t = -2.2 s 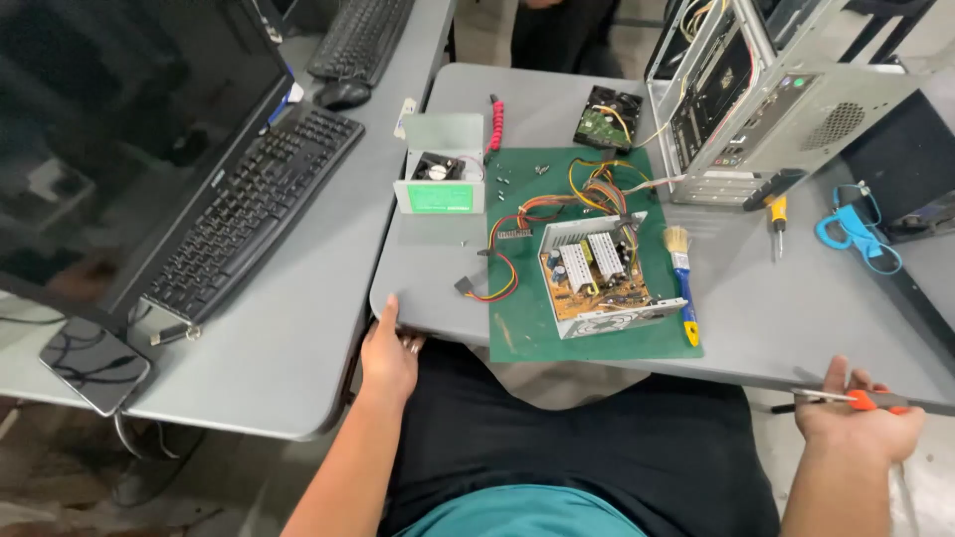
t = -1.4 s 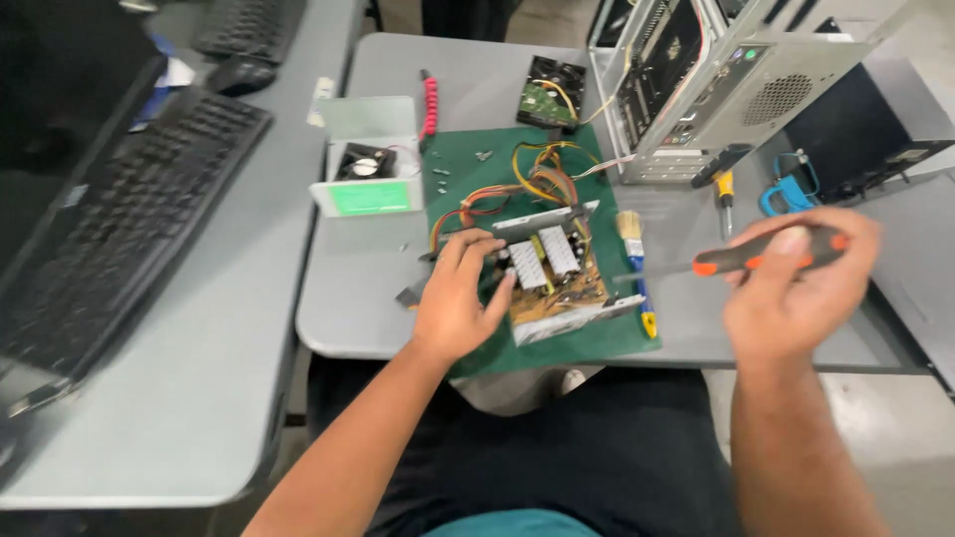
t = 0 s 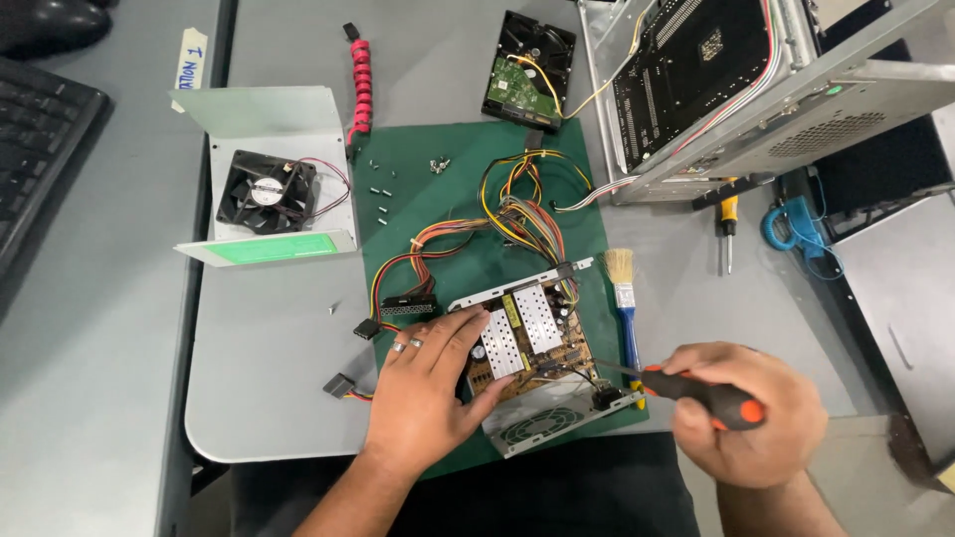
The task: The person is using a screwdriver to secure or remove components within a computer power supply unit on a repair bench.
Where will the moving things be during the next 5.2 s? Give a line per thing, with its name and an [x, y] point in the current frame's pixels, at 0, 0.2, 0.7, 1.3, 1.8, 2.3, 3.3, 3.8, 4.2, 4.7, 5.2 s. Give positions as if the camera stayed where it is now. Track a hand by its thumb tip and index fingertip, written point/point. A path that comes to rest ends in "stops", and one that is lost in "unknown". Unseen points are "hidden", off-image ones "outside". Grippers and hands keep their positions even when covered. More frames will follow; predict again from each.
orange and black screwdriver: [683, 389] [673, 374] [699, 374] [709, 366] [696, 368] [704, 359] [703, 369] [698, 374] [708, 374] [715, 364] hidden
left hand: [506, 378]/[482, 315] [508, 378]/[482, 315] [506, 378]/[480, 316] [507, 379]/[481, 318] [507, 379]/[482, 318] [507, 379]/[482, 322] [507, 380]/[483, 320] [507, 380]/[482, 321] [506, 380]/[481, 320] [508, 382]/[483, 322] [451, 364]/[448, 339]
right hand: [684, 403]/[699, 370] [655, 362]/[672, 351] [729, 394]/[707, 376] [727, 368]/[713, 292] [718, 387]/[685, 326] [725, 396]/[725, 311] [757, 420]/[737, 335] [743, 392]/[717, 357] [750, 394]/[725, 345] [766, 386]/[730, 357] unknown

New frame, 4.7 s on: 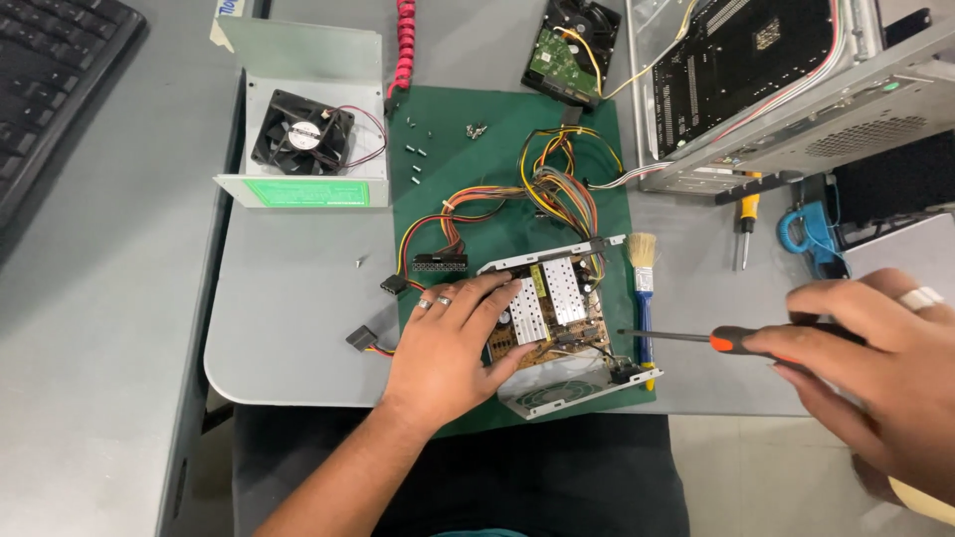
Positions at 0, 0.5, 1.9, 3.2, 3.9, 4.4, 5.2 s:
orange and black screwdriver: [742, 342] hidden [544, 263] [517, 265] [519, 269] [521, 266] [511, 267]
open power supply unit: [552, 324] [548, 324] [524, 332] stops
left hand: [532, 347]/[513, 285] [484, 321]/[484, 295] [440, 303]/[450, 309] [439, 309]/[445, 319] [440, 310]/[446, 321] [443, 304]/[446, 313] [443, 303]/[447, 309]

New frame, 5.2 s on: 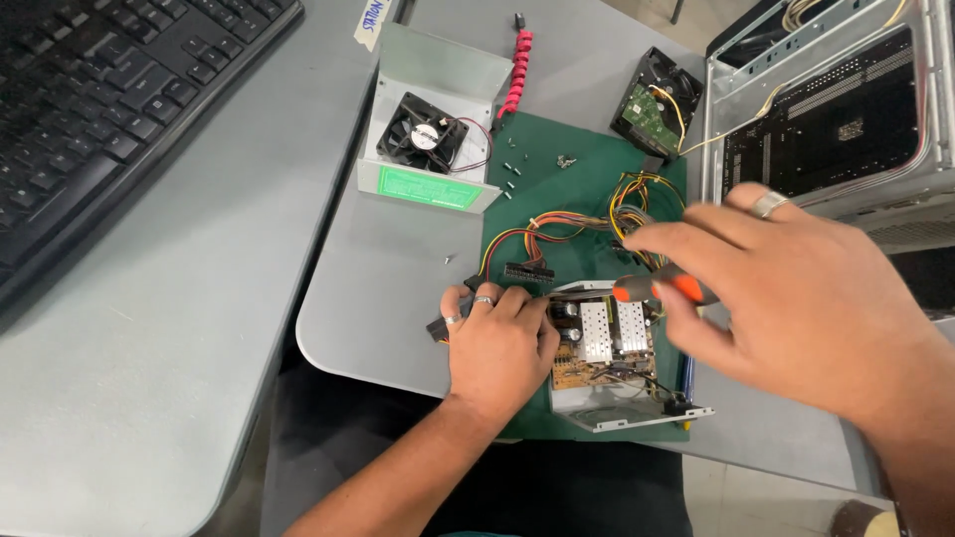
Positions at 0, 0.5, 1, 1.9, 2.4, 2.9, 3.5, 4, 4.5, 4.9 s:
orange and black screwdriver: [643, 288] [642, 286] [640, 297] [640, 299] [638, 309] [829, 350] [867, 295] [849, 284] [860, 282] [862, 276]
open power supply unit: [610, 352] [610, 353] [611, 351] [611, 352] [612, 352] [618, 353] [637, 352] [622, 356] [609, 359] [608, 359]
left hand: [537, 312]/[537, 318] [537, 312]/[539, 318] [537, 312]/[539, 317] [537, 311]/[539, 320] [540, 308]/[541, 311] [545, 313]/[553, 304] [568, 308]/[577, 302] [562, 312]/[569, 315] [550, 317]/[557, 319] [550, 315]/[555, 315]
right hand: [673, 292]/[653, 236] [649, 293]/[644, 213] [675, 330]/[640, 258] [663, 317]/[638, 263] [711, 344]/[644, 316] [906, 343]/[910, 396] [921, 271]/[879, 268] [825, 270]/[840, 271] [837, 264]/[850, 269] [836, 255]/[855, 264]

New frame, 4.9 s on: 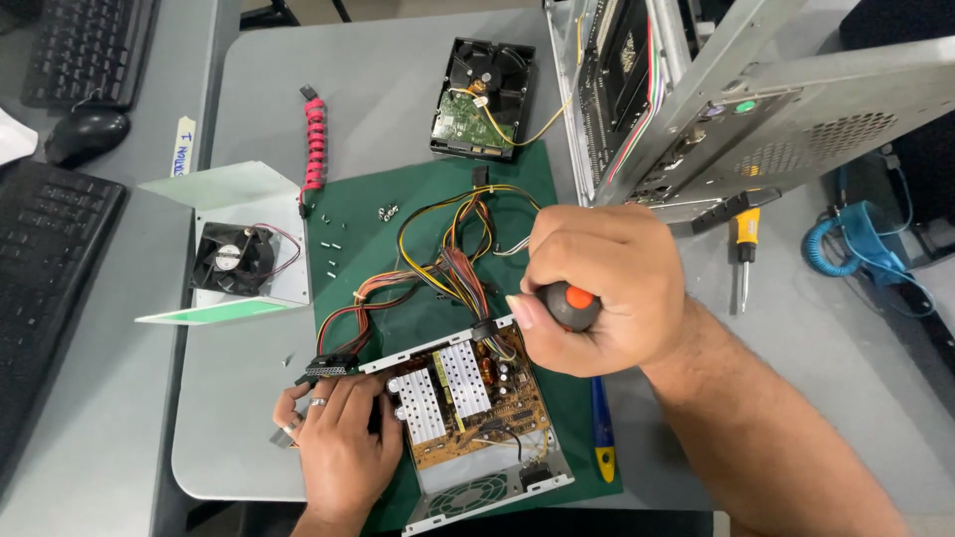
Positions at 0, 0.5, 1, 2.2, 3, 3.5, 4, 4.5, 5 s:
orange and black screwdriver: [566, 306] [559, 312] [540, 316] [490, 304] [513, 337] [523, 334] [530, 343] [511, 348] [508, 335]
right hand: [517, 291]/[549, 294] [511, 298]/[541, 299] [489, 311]/[529, 305] [499, 299]/[476, 306] [540, 374]/[472, 319] [537, 375]/[513, 308] [531, 372]/[502, 335] [543, 332]/[487, 347] [522, 286]/[483, 321]

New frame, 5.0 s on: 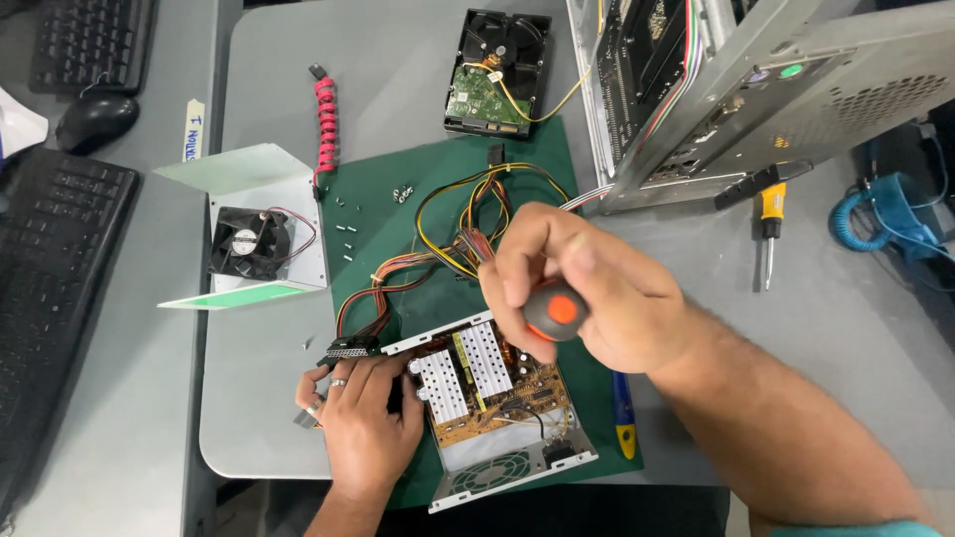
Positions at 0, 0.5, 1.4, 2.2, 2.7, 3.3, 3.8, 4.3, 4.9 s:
orange and black screwdriver: [551, 313] [569, 296] [577, 299] [685, 351] [721, 389] [740, 360] [803, 396] [705, 464] [566, 394]
small silver screw: hidden hidden hidden [530, 360] [519, 396] [516, 387] [507, 429] hidden hidden
left hand: [397, 376]/[408, 367] [400, 377]/[408, 366] [398, 377]/[406, 366] [383, 367]/[405, 365] [388, 371]/[397, 366] [365, 382]/[378, 394] [447, 367]/[467, 367] [497, 363]/[506, 424] [368, 377]/[372, 434]
right hand: [567, 262]/[522, 300] [628, 260]/[537, 305] [605, 200]/[538, 325] [927, 222]/[708, 358] outside/[793, 396] outside/[911, 341] outside outside/[929, 464] [515, 343]/[542, 409]

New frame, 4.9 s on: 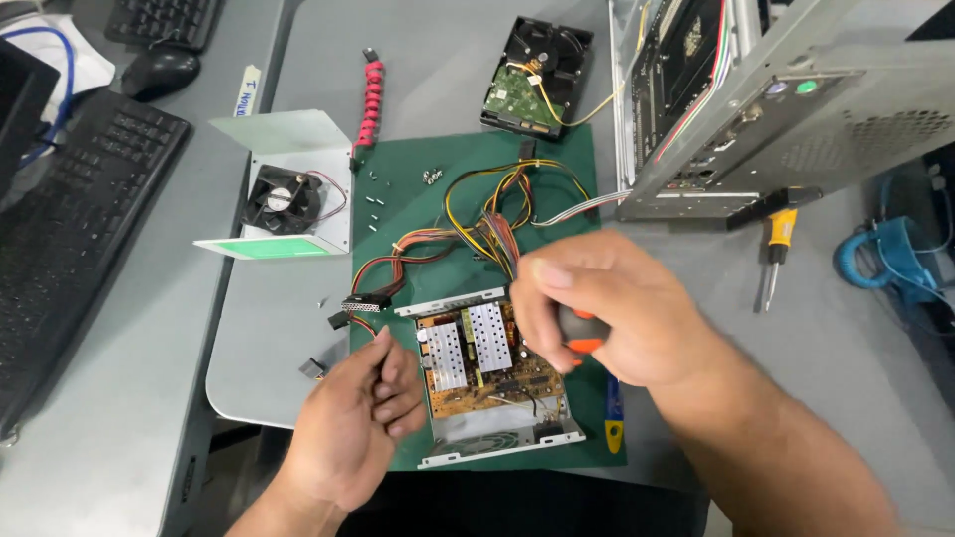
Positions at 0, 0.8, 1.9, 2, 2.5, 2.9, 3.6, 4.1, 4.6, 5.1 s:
orange and black screwdriver: [579, 334] [567, 345] [555, 408] [567, 407] [703, 384] [805, 441] [931, 440] [894, 415] [889, 409] [920, 395]
left hand: [386, 331]/[383, 382] [403, 331]/[403, 372] [390, 331]/[387, 371] [390, 331]/[388, 372] [500, 387]/[508, 386] [535, 374]/[523, 400] [582, 378]/[546, 396] [556, 357]/[538, 388] [560, 354]/[539, 390] [567, 371]/[543, 395]
right hand: [542, 279]/[554, 351] [525, 291]/[542, 361] [546, 311]/[523, 463] [560, 300]/[525, 455] [818, 226]/[705, 437] outside outside outside outside outside

